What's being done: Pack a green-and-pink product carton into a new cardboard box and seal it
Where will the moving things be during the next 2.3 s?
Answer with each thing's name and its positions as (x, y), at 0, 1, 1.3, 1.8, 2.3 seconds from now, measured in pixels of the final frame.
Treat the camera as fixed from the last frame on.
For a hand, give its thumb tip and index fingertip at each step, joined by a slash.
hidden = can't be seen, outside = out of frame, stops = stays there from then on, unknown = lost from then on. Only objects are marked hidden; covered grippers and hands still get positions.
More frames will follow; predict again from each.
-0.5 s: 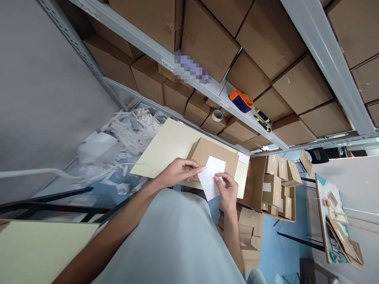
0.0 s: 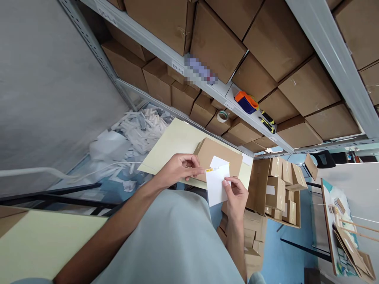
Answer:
white label with yellow corner: (217, 185) (207, 189) (204, 187) (207, 187) (207, 182)
left hand: (209, 173)/(196, 173) (206, 183)/(201, 186) (208, 187)/(206, 190) (211, 188)/(210, 193) (210, 187)/(207, 190)
right hand: (224, 181)/(223, 180) (212, 184)/(212, 180) (204, 190)/(203, 187) (208, 192)/(205, 189) (214, 185)/(209, 189)

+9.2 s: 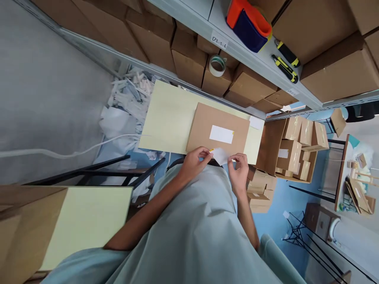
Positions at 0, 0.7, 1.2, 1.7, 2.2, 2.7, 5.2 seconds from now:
white label with yellow corner: (220, 156) (221, 135) (220, 133) (220, 133) (219, 132) (216, 131) (214, 132)
left hand: (215, 155)/(211, 155) (218, 138)/(215, 144) (213, 136)/(211, 142) (213, 135)/(212, 141) (213, 137)/(214, 142) (214, 130)/(216, 130) (209, 134)/(215, 136)
right hand: (231, 159)/(229, 161) (227, 128)/(225, 130) (223, 124)/(223, 127) (220, 124)/(221, 127) (222, 123)/(221, 126) (217, 132)/(214, 121) (214, 137)/(214, 123)

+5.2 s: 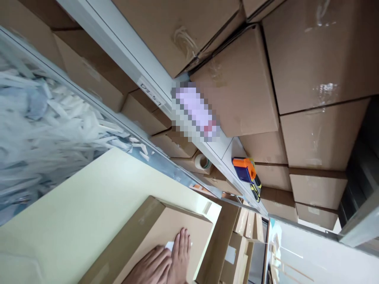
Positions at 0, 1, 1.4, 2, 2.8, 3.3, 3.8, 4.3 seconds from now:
sealed brown cardboard box: (163, 245) (163, 245) (163, 245) (163, 245) (170, 243) (174, 249) (165, 256) (171, 259)
white label with yellow corner: (171, 248) (180, 257) outside outside (179, 257) (194, 248) hidden hidden
left hand: (162, 264)/(171, 264) (170, 272)/(170, 275) outside outside outside/(136, 260) outside/(123, 253) outside/(143, 252) outside/(168, 254)
right hand: (165, 260)/(177, 236) (166, 261)/(177, 232) (188, 279)/(199, 243) outside/(214, 263) (201, 283)/(205, 264) outside outside/(212, 269) outside

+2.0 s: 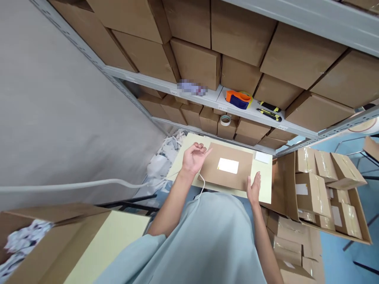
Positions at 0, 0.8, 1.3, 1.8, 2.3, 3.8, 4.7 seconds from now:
sealed brown cardboard box: (227, 166) (227, 166) (226, 164) (221, 165) (224, 165) outside outside
white label with yellow corner: (228, 166) (229, 165) (229, 155) hidden hidden hidden hidden
left hand: (199, 148)/(196, 146) (211, 175)/(206, 163) (205, 166)/(197, 156) (204, 158)/(202, 154) (215, 159)/(210, 151) unknown
right hand: (249, 176)/(258, 171) (247, 176)/(256, 176) (247, 183)/(252, 179) (247, 174)/(253, 169) (250, 182)/(256, 180) outside outside

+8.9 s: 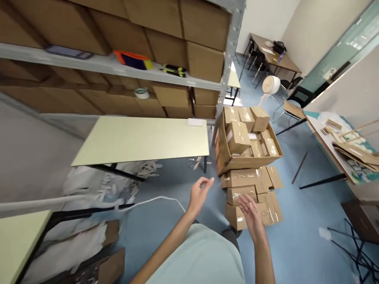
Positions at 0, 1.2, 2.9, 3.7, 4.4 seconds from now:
left hand: (213, 178)/(211, 186) (130, 176)/(133, 176) (72, 160)/(71, 163) unknown
right hand: (251, 203)/(245, 195) (156, 166)/(156, 167) (121, 151)/(118, 152) (118, 157)/(115, 158) (103, 154)/(96, 154)

